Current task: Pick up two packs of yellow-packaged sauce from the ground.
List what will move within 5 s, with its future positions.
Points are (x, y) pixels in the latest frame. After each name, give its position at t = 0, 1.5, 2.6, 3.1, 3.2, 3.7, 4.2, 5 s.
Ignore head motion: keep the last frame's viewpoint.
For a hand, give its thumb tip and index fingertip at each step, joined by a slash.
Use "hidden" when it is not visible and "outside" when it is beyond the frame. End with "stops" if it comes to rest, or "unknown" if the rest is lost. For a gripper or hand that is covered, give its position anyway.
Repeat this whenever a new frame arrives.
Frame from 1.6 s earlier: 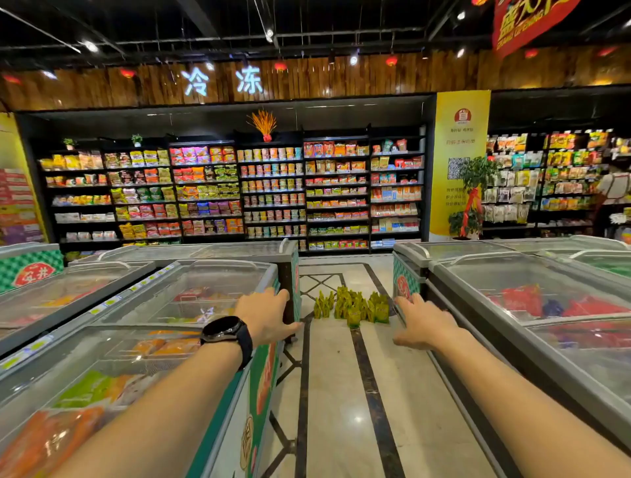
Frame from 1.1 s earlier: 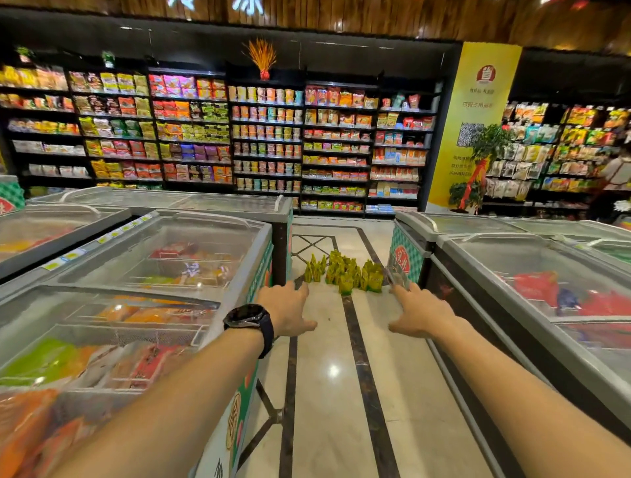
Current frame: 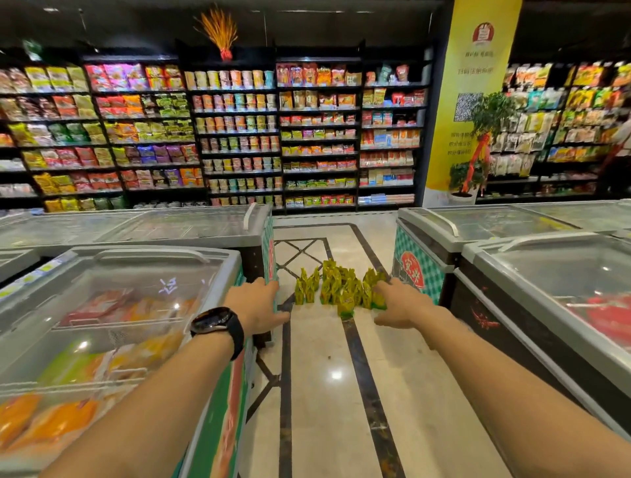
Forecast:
left hand: (292, 309)/(277, 284) (299, 203)/(294, 196) (302, 204)/(298, 202) (303, 230)/(301, 228) (305, 239)/(304, 236) (306, 279)/(313, 277) (310, 284)/(313, 281) (311, 292)/(312, 290)
right hand: (372, 320)/(374, 286) (330, 203)/(333, 195) (322, 203)/(324, 200) (320, 229)/(323, 228) (320, 240)/(323, 238) (326, 283)/(328, 280) stops

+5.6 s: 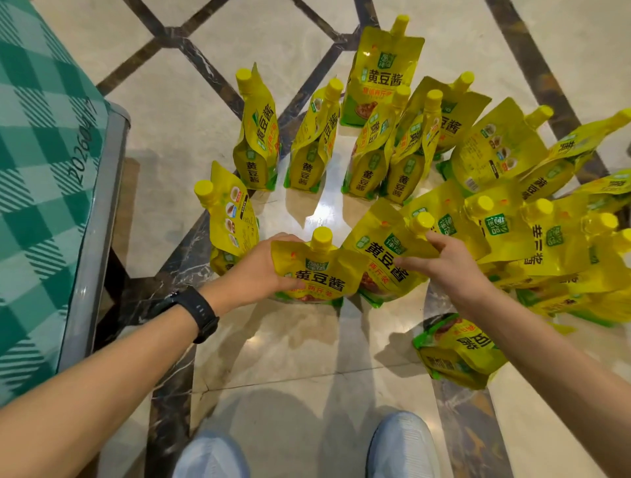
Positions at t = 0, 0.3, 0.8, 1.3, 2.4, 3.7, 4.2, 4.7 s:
yellow soybean paste pouch: (315, 272) (317, 277) (296, 325) (295, 319) (288, 302) (288, 306) (270, 183) hidden
yellow soybean paste pouch: (385, 256) (386, 253) (382, 256) (383, 296) (361, 282) (374, 284) (602, 197) hidden
left hand: (306, 286)/(311, 252) (310, 285)/(308, 267) (285, 344)/(282, 304) (289, 352)/(282, 298) (283, 324)/(269, 288) (288, 316)/(276, 287) (267, 159)/(260, 156) unknown
right hand: (392, 260)/(395, 241) (400, 247)/(400, 236) (405, 241)/(400, 240) (381, 296)/(379, 265) (363, 277)/(360, 255) (371, 298)/(362, 276) outside/(580, 179) unknown

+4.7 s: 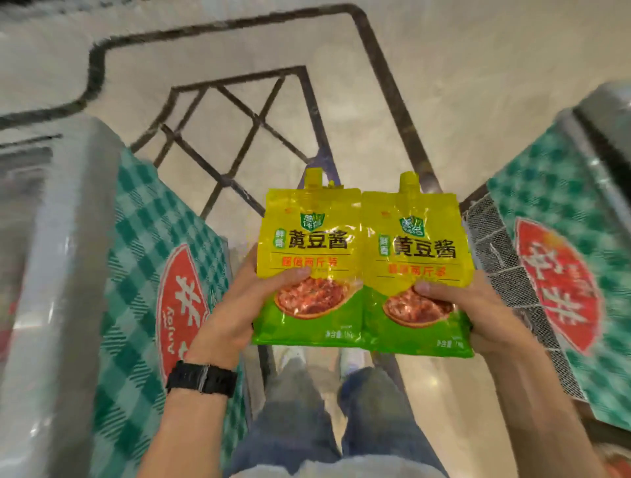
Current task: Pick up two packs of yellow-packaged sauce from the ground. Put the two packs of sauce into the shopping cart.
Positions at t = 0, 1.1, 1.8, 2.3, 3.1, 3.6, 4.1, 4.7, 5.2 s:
yellow soybean paste pouch: (310, 266) outside hidden hidden hidden hidden hidden hidden hidden
yellow soybean paste pouch: (416, 273) outside hidden hidden hidden hidden hidden hidden hidden
left hand: (312, 283)/(293, 247) outside unknown
right hand: (432, 309)/(411, 269) outside unknown

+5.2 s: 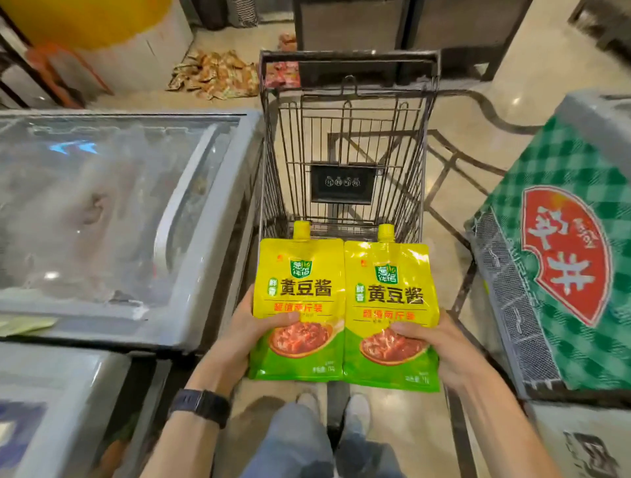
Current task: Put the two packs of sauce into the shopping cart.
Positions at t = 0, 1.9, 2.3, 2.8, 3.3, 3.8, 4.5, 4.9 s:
yellow soybean paste pouch: (299, 307) (314, 210) (312, 213) (307, 212) stops
yellow soybean paste pouch: (390, 313) (363, 290) (356, 265) (348, 215) (340, 219) stops
left hand: (302, 322)/(284, 289) (308, 188)/(314, 189) (307, 197)/(319, 186) (351, 197)/(354, 191) (310, 196)/(321, 182) (301, 204)/(310, 191) (324, 233)/(321, 215) (338, 254)/(334, 225)
right hand: (393, 342)/(387, 305) (359, 292)/(371, 280) (350, 261)/(359, 253) (351, 209)/(353, 195) (350, 208)/(347, 210) (340, 195)/(341, 188) (353, 239)/(359, 209) (356, 260)/(370, 225)

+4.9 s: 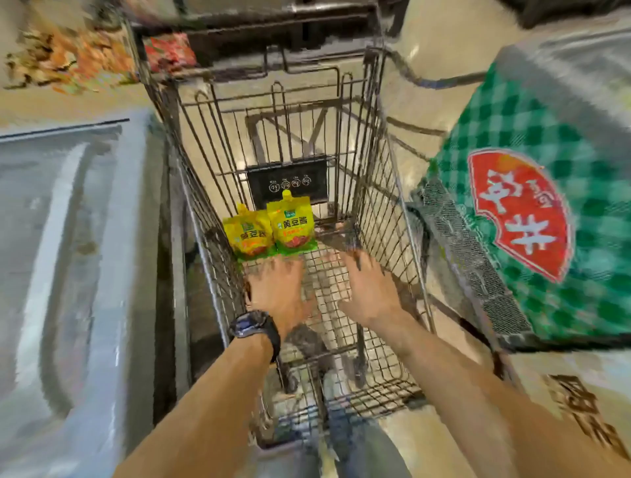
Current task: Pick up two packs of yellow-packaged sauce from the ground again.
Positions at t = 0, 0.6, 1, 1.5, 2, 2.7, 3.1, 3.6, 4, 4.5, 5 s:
left hand: (312, 299)/(296, 260) (548, 418)/(559, 344) outside unknown
right hand: (337, 302)/(342, 251) outside unknown

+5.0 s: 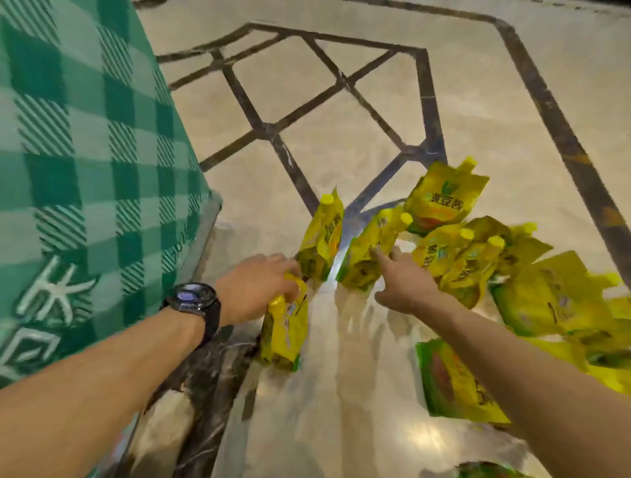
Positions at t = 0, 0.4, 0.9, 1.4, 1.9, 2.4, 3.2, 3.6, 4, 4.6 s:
yellow soybean paste pouch: (285, 325) (281, 334) (270, 349) (272, 333) (269, 335) (268, 340) stops
yellow soybean paste pouch: (373, 246) (373, 246) (369, 253) (361, 339) (361, 339) (361, 330) (358, 327) (348, 340) (343, 342) (345, 345)
left hand: (279, 302)/(291, 303) (282, 304)/(284, 303) (269, 337)/(255, 329) (272, 317)/(255, 313) (265, 324)/(265, 312) (253, 359)/(258, 319) (269, 353)/(266, 329) (271, 352)/(254, 324) (270, 348)/(261, 324) (274, 343)/(255, 328)
right hand: (377, 293)/(375, 251) (384, 279)/(375, 244) (397, 238)/(392, 243) (350, 324)/(352, 321) (363, 337)/(364, 339) (373, 318)/(377, 300) (359, 346)/(374, 315) (355, 358)/(362, 325) (341, 352)/(343, 335) (344, 351)/(338, 344)

